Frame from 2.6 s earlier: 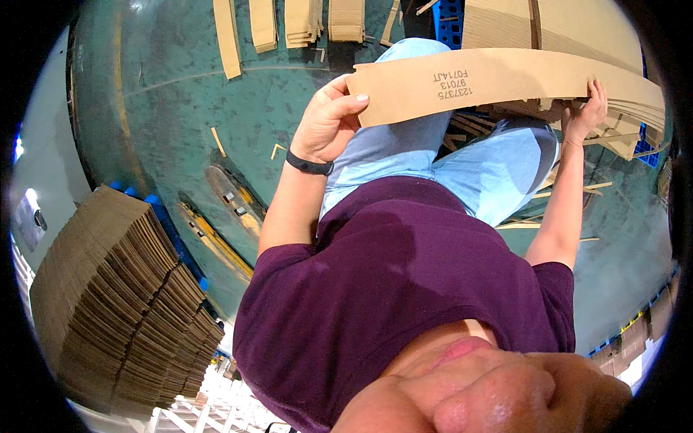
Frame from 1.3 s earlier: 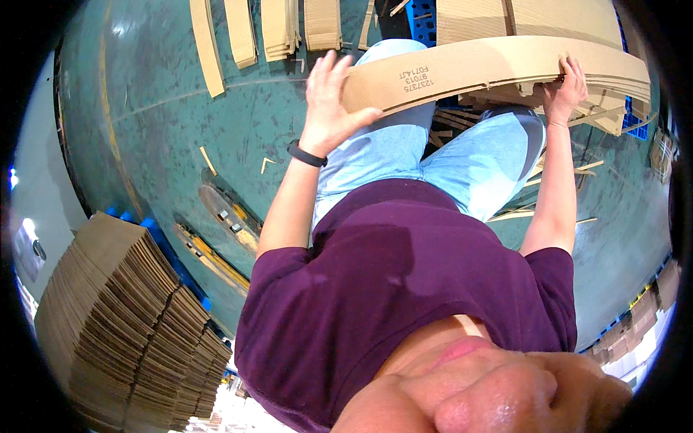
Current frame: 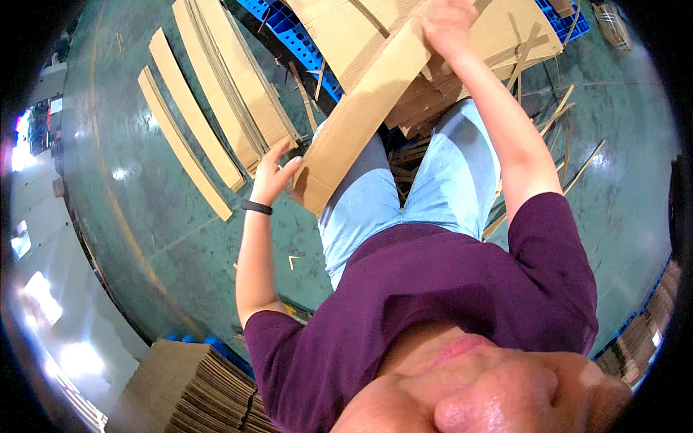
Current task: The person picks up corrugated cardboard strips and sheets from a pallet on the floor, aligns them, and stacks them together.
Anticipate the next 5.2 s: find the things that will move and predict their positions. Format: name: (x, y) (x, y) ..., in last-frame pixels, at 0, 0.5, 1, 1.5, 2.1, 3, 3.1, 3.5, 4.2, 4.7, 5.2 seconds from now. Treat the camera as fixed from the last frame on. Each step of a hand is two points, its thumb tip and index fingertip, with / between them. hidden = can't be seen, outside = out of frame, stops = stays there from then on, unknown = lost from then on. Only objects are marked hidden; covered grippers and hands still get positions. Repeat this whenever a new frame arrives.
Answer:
bundle of printed cardboard strips: (395, 70) (382, 88) (365, 94) stops
single printed cardboard strip: hidden (395, 65) (341, 64) (384, 64) (347, 61) (344, 90) (339, 92) (329, 95) (308, 115) (309, 135) (288, 141)
left hand: (304, 162)/(294, 143) (332, 180)/(314, 133) (349, 136)/(326, 115) (362, 98)/(338, 70) (305, 135)/(308, 98) (302, 114)/(302, 93) (302, 115)/(301, 93) (292, 112)/(299, 91) (279, 148)/(265, 86) (288, 165)/(273, 93) (254, 169)/(253, 93)
right hand: (428, 13)/outside (437, 40)/(445, 40) (376, 54)/(374, 46) (355, 109)/(344, 94) (362, 72)/(361, 57) (438, 91)/(446, 37) (431, 108)/(430, 48) (427, 114)/(415, 58) (423, 127)/(404, 75) (394, 146)/(366, 86) (374, 164)/(348, 103)

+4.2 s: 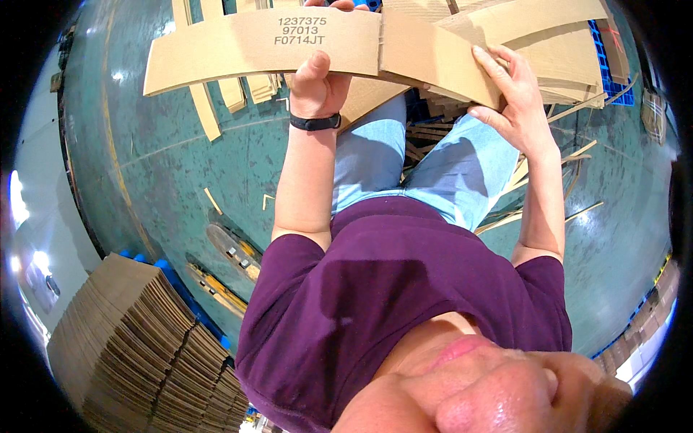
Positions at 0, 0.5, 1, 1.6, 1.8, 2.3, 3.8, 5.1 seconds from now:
single printed cardboard strip: (363, 43) (363, 60) (338, 56) (328, 39) (309, 41) (316, 42) (297, 61) (297, 47)
left hand: (323, 61)/outside (328, 83)/(332, 8) (290, 69)/outside (327, 58)/(318, 13) (300, 69)/(307, 17) (299, 68)/(324, 14) (260, 61)/(251, 52) (148, 165)/(153, 155)
right hand: (469, 106)/(474, 50) (449, 109)/(452, 37) (417, 119)/(422, 45) (391, 102)/(385, 34) (376, 98)/(357, 35) (358, 103)/(345, 29) (409, 118)/(391, 76) (466, 9)/outside

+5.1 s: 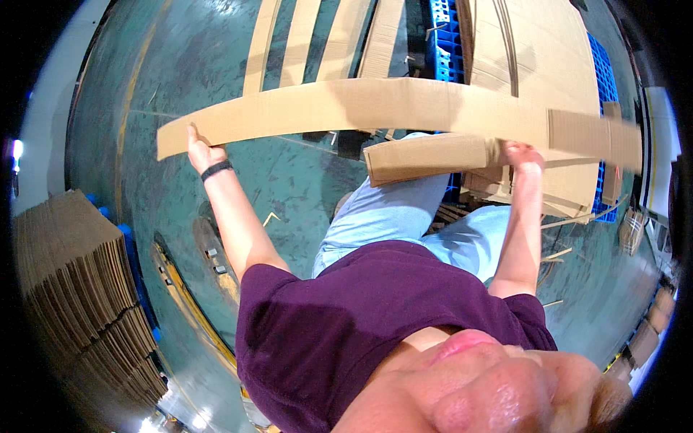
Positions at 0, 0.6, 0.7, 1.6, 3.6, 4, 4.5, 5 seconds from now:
bundle of printed cardboard strips: (489, 152) (489, 152) (489, 152) (489, 152) (505, 145) (511, 148) (521, 155) (465, 114)
single printed cardboard strip: (406, 105) (417, 102) (426, 103) (442, 99) (358, 31) hidden hidden hidden
left hand: (190, 124)/(197, 117) (278, 135)/(275, 120) (280, 137)/(284, 127) (305, 169)/(320, 148) (345, 121)/(333, 107) (433, 165)/(443, 133) (365, 181)/(377, 161) (298, 220)/(295, 200)
right hand: (525, 132)/(526, 121) (487, 99)/(481, 94) (500, 101)/(494, 96) (501, 104)/(498, 98) (510, 161)/(522, 154) (521, 151)/(521, 149) (551, 161)/(539, 130) (563, 112)/(551, 86)

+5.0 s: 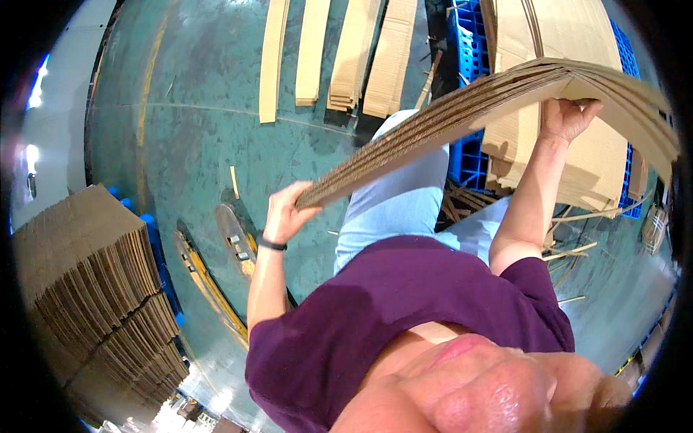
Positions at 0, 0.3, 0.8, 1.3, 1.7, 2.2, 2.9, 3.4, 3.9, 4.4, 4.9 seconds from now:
bundle of printed cardboard strips: (493, 97) (390, 80) (301, 37) (314, 27) (321, 23) (328, 1) (363, 4) stops
stack of wide cardboard sheets: (579, 49) (579, 49) (579, 49) (579, 49) (579, 49) (579, 49) (577, 134) (568, 149) (538, 123) (547, 130) (579, 129)
bundle of plain cardboard strips: hidden hidden hidden hidden hidden hidden hidden hidden hidden (507, 84) (531, 115)
left hand: (317, 208)/(314, 188) (295, 231)/(294, 215) (294, 171)/(295, 160) (307, 87)/(308, 84) (309, 87)/(309, 87) (317, 86)/(298, 85) (545, 107)/(535, 101) (540, 115)/(535, 110) (464, 108)/(461, 103) (487, 123)/(478, 102) (494, 173)/(489, 148)
right hand: (594, 99)/(580, 70) outside/(459, 0) outside (389, 62)/(398, 54) (419, 101)/(425, 92) (487, 124)/(494, 109) (574, 167)/(589, 180) (554, 183)/(552, 185) (595, 184)/(597, 183) (584, 191)/(589, 186) (558, 114)/(548, 108)

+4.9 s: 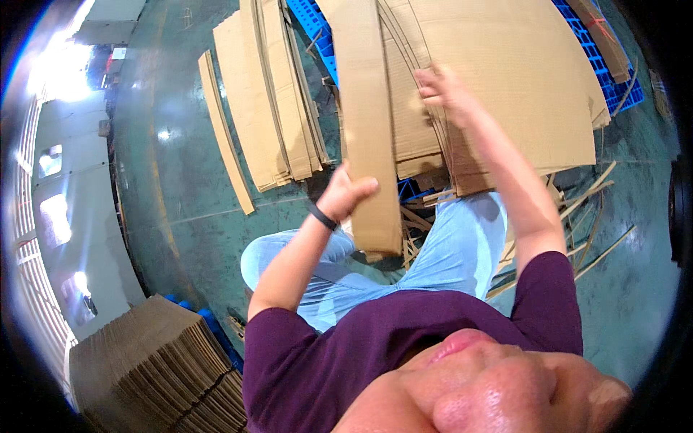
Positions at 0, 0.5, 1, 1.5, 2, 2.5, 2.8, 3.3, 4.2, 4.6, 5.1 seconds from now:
stack of wide cardboard sheets: (504, 76) (504, 76) (504, 76) (504, 76) (504, 76) (504, 76) (489, 68) (451, 61) (435, 81) (431, 75) (408, 64)
bundle of plain cardboard strips: (366, 108) (360, 93) (271, 112) (280, 103) (283, 99) (280, 92) (272, 81) stops
left hand: (377, 185)/(374, 160) (364, 215)/(349, 190) (304, 205)/(305, 194) (298, 173)/(303, 170) (303, 169)/(297, 167) (298, 160)/(276, 152) (384, 93)/(374, 74) (398, 95)/(388, 89) (373, 122)/(365, 103) (372, 112)/(353, 100) (344, 100)/(327, 95)
right hand: (421, 70)/(431, 66) (370, 40)/(356, 31) (256, 66)/(268, 55) (284, 99)/(291, 80) (288, 117)/(296, 96) (300, 131)/(297, 104) (550, 56)/(570, 55) (536, 92)/(541, 90) (533, 99)/(535, 69) (524, 85)/(525, 69) (487, 73)/(492, 64)

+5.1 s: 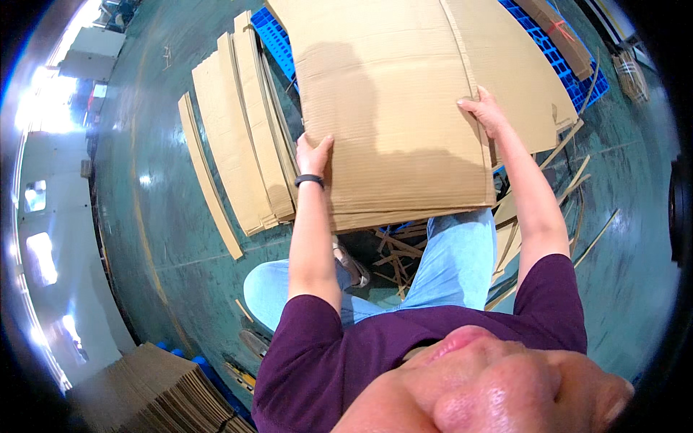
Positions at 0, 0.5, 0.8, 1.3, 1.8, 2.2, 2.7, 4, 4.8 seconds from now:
stack of wide cardboard sheets: (390, 97) (403, 116) (429, 116) (431, 122) (401, 158) stops
bundle of cardboard strips with ragged ends: hidden (334, 114) (361, 99) (294, 133) (312, 156) (374, 68) (396, 75) (399, 99) (395, 103)
thin cardboard scrap: hidden hidden hidden hidden (307, 277) (267, 216) hidden hidden hidden
thin cardboard scrap: hidden hidden hidden hidden hidden hidden hidden (303, 214) (256, 198)
left hand: (330, 137)/(312, 133) (349, 150)/(342, 138) (366, 140)/(351, 126) (300, 170)/(291, 145) (315, 184)/(306, 156) (269, 228)/(276, 229) (305, 208)/(305, 203) (298, 213)/(299, 217) (272, 199)/(275, 200)
right hand: (463, 99)/(467, 89) (433, 95)/(445, 62) (386, 112)/(384, 91) (383, 112)/(382, 87) (312, 77)/(308, 85) (396, 8)/(389, 7) (427, 38)/(419, 38) (426, 61)/(419, 59) (424, 61)/(416, 58)

